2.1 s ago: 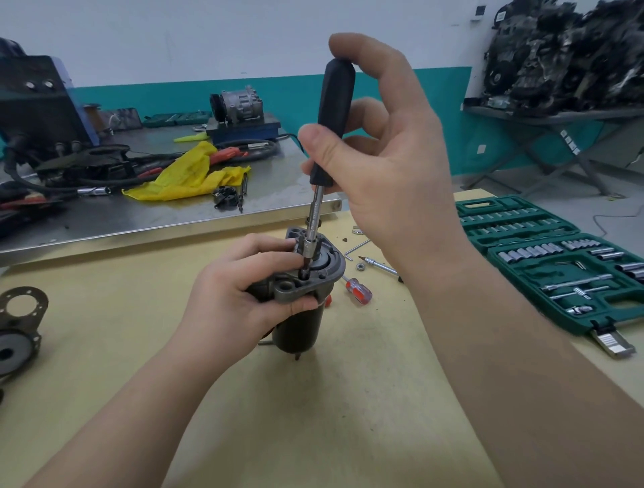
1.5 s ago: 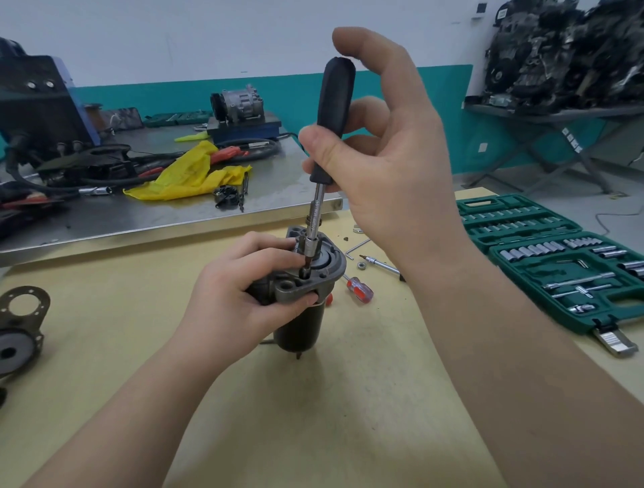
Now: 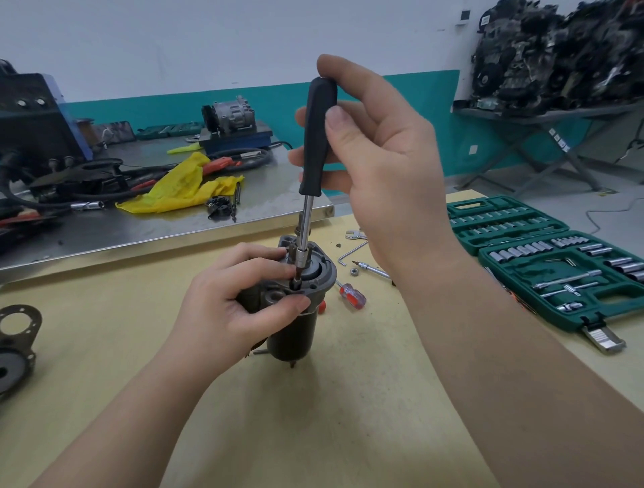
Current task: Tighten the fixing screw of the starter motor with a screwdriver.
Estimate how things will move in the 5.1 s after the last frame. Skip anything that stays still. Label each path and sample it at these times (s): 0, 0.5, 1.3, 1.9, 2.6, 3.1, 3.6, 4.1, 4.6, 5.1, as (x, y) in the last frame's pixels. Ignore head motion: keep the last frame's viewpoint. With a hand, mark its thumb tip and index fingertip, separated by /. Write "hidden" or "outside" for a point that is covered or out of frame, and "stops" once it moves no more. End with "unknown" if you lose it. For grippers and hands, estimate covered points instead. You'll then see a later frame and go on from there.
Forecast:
right hand: (337, 123)/(324, 81) (345, 118)/(324, 85) (319, 117)/(324, 77) (322, 114)/(308, 80) (312, 121)/(318, 78) (318, 114)/(324, 70) (328, 119)/(319, 82) (322, 121)/(321, 77) (310, 122)/(322, 76) (307, 122)/(317, 76)

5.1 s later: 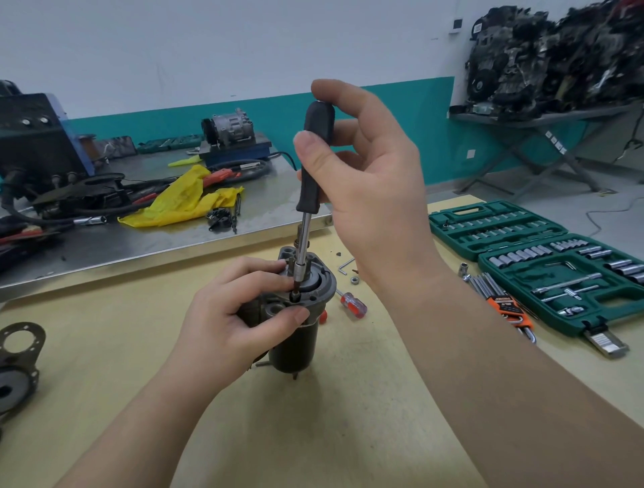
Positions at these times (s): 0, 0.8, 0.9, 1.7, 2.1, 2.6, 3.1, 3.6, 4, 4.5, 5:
right hand: (302, 140)/(311, 96) (321, 135)/(314, 97) (309, 136)/(316, 96) (325, 137)/(315, 101) (336, 138)/(316, 97) (323, 138)/(310, 94) (316, 140)/(312, 99) (306, 141)/(310, 96) (311, 139)/(313, 97) (303, 140)/(310, 98) (303, 138)/(309, 101)

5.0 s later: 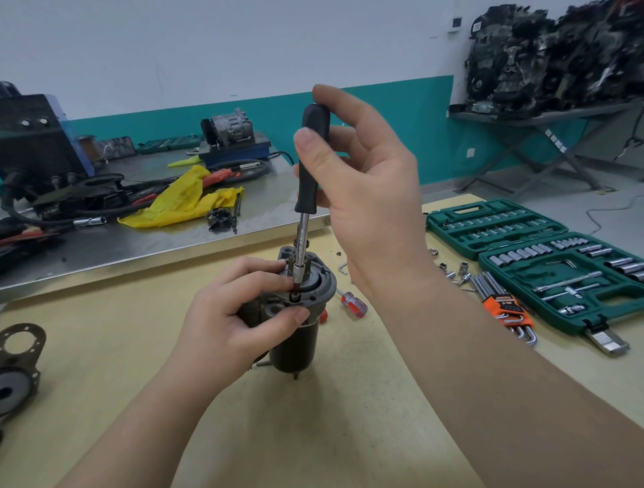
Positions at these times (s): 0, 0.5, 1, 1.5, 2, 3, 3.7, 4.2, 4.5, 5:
right hand: (303, 138)/(309, 100) (323, 138)/(312, 106) (330, 138)/(314, 105) (319, 136)/(311, 106) (305, 142)/(312, 103) (318, 135)/(308, 107) (303, 141)/(310, 103) (302, 137)/(309, 102) (329, 138)/(311, 107) (331, 138)/(311, 107)

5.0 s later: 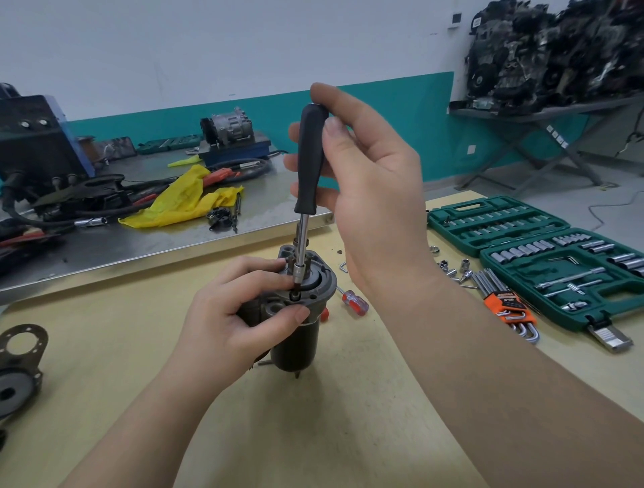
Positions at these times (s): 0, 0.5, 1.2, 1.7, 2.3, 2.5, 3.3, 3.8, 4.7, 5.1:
left hand: (298, 308)/(297, 285) (298, 308)/(297, 287) (298, 308)/(296, 287) (299, 309)/(296, 288) (282, 293)/(296, 290) (279, 298)/(295, 290) (280, 306)/(294, 291) stops
right hand: (330, 135)/(310, 104) (329, 136)/(309, 105) (313, 134)/(306, 103) (317, 134)/(306, 104) (306, 136)/(308, 105) (316, 130)/(303, 106) (297, 141)/(301, 104) (300, 139)/(302, 108) (301, 139)/(303, 105) (296, 147)/(303, 108)

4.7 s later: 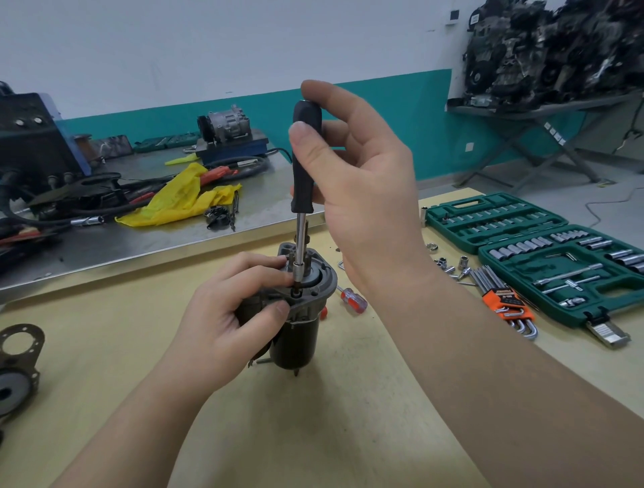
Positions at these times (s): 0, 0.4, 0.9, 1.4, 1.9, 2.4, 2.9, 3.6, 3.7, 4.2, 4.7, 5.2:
right hand: (298, 135)/(300, 101) (294, 143)/(300, 103) (298, 137)/(303, 103) (292, 136)/(302, 101) (294, 135)/(300, 102) (303, 132)/(300, 103) (321, 131)/(304, 104) (302, 136)/(307, 105) (304, 135)/(307, 107) (318, 131)/(303, 104) stops

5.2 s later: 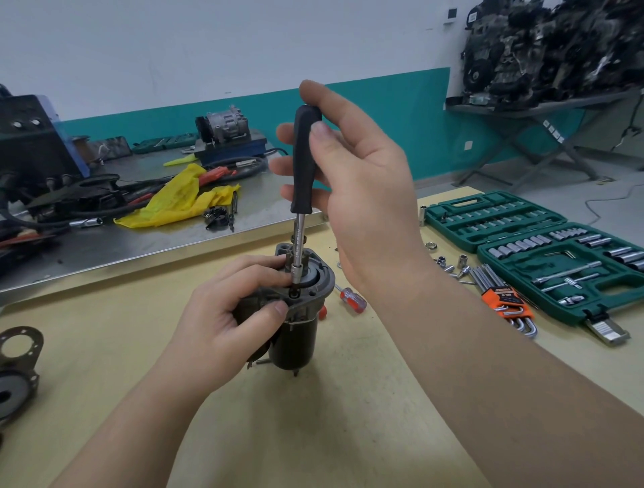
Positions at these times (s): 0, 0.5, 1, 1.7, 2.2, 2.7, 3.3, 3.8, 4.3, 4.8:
right hand: (315, 135)/(299, 99) (312, 136)/(297, 102) (298, 136)/(299, 100) (318, 134)/(299, 106) (305, 139)/(298, 107) (301, 139)/(304, 106) (323, 128)/(304, 108) (320, 132)/(299, 108) (307, 137)/(297, 106) (301, 136)/(303, 106)

